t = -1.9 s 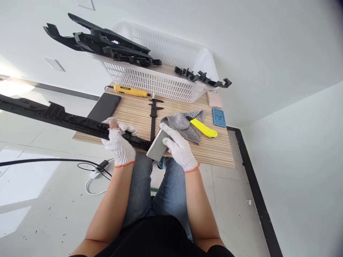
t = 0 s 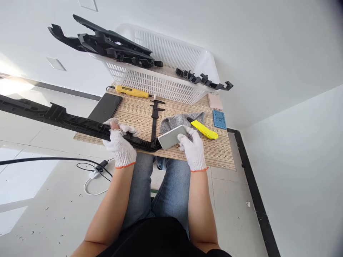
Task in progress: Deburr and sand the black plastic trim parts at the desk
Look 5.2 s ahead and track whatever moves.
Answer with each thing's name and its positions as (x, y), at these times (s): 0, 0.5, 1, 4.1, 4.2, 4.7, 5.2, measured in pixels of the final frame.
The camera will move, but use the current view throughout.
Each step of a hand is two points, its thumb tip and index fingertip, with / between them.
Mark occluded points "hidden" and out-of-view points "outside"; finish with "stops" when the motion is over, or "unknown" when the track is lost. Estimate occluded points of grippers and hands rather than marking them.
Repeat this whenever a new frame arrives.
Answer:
grey and white sanding block: (172, 138) (170, 138) (158, 147) (177, 124) (176, 124) (181, 123) (161, 146)
left hand: (109, 112)/(115, 122) (114, 113)/(115, 123) stops
right hand: (172, 138)/(173, 129) (172, 138)/(173, 129) (166, 140)/(169, 131) (179, 126)/(184, 116) (177, 128)/(183, 117) (185, 128)/(185, 123) (171, 137)/(167, 129)

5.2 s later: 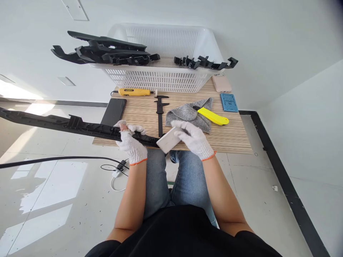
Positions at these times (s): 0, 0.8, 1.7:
grey and white sanding block: (169, 140) (170, 149) (165, 149)
right hand: (177, 130)/(173, 122) (176, 136)/(170, 134) (156, 160)/(171, 127)

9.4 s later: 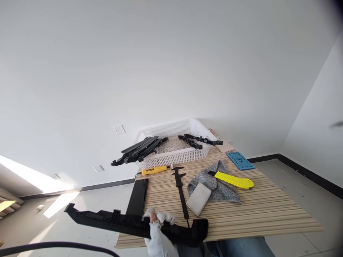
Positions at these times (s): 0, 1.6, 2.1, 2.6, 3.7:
grey and white sanding block: (199, 198) (199, 198) (199, 198) (197, 198) (208, 179)

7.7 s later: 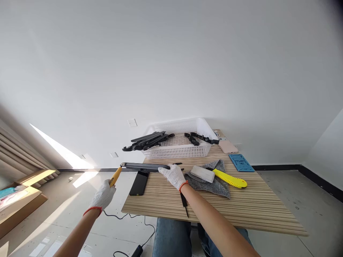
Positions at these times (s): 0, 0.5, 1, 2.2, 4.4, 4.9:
yellow rotary tool: hidden (123, 178) (139, 179) hidden (126, 176) (147, 176)
right hand: (158, 168)/(163, 174) (159, 166)/(163, 172) (159, 166)/(163, 171) (161, 163)/(165, 170) (170, 154)/(169, 166) (171, 154)/(168, 166)

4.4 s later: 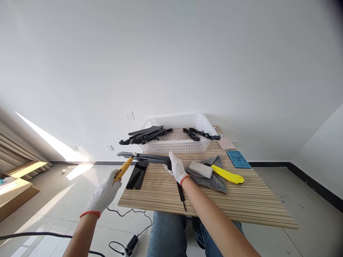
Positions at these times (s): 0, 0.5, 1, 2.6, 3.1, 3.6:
yellow rotary tool: (123, 170) (145, 171) (144, 169) (131, 174) (136, 171) (133, 172)
left hand: (119, 180)/(120, 172) (138, 182)/(141, 172) (137, 181)/(139, 170) (124, 187)/(126, 176) (129, 182)/(130, 173) (128, 182)/(129, 174)

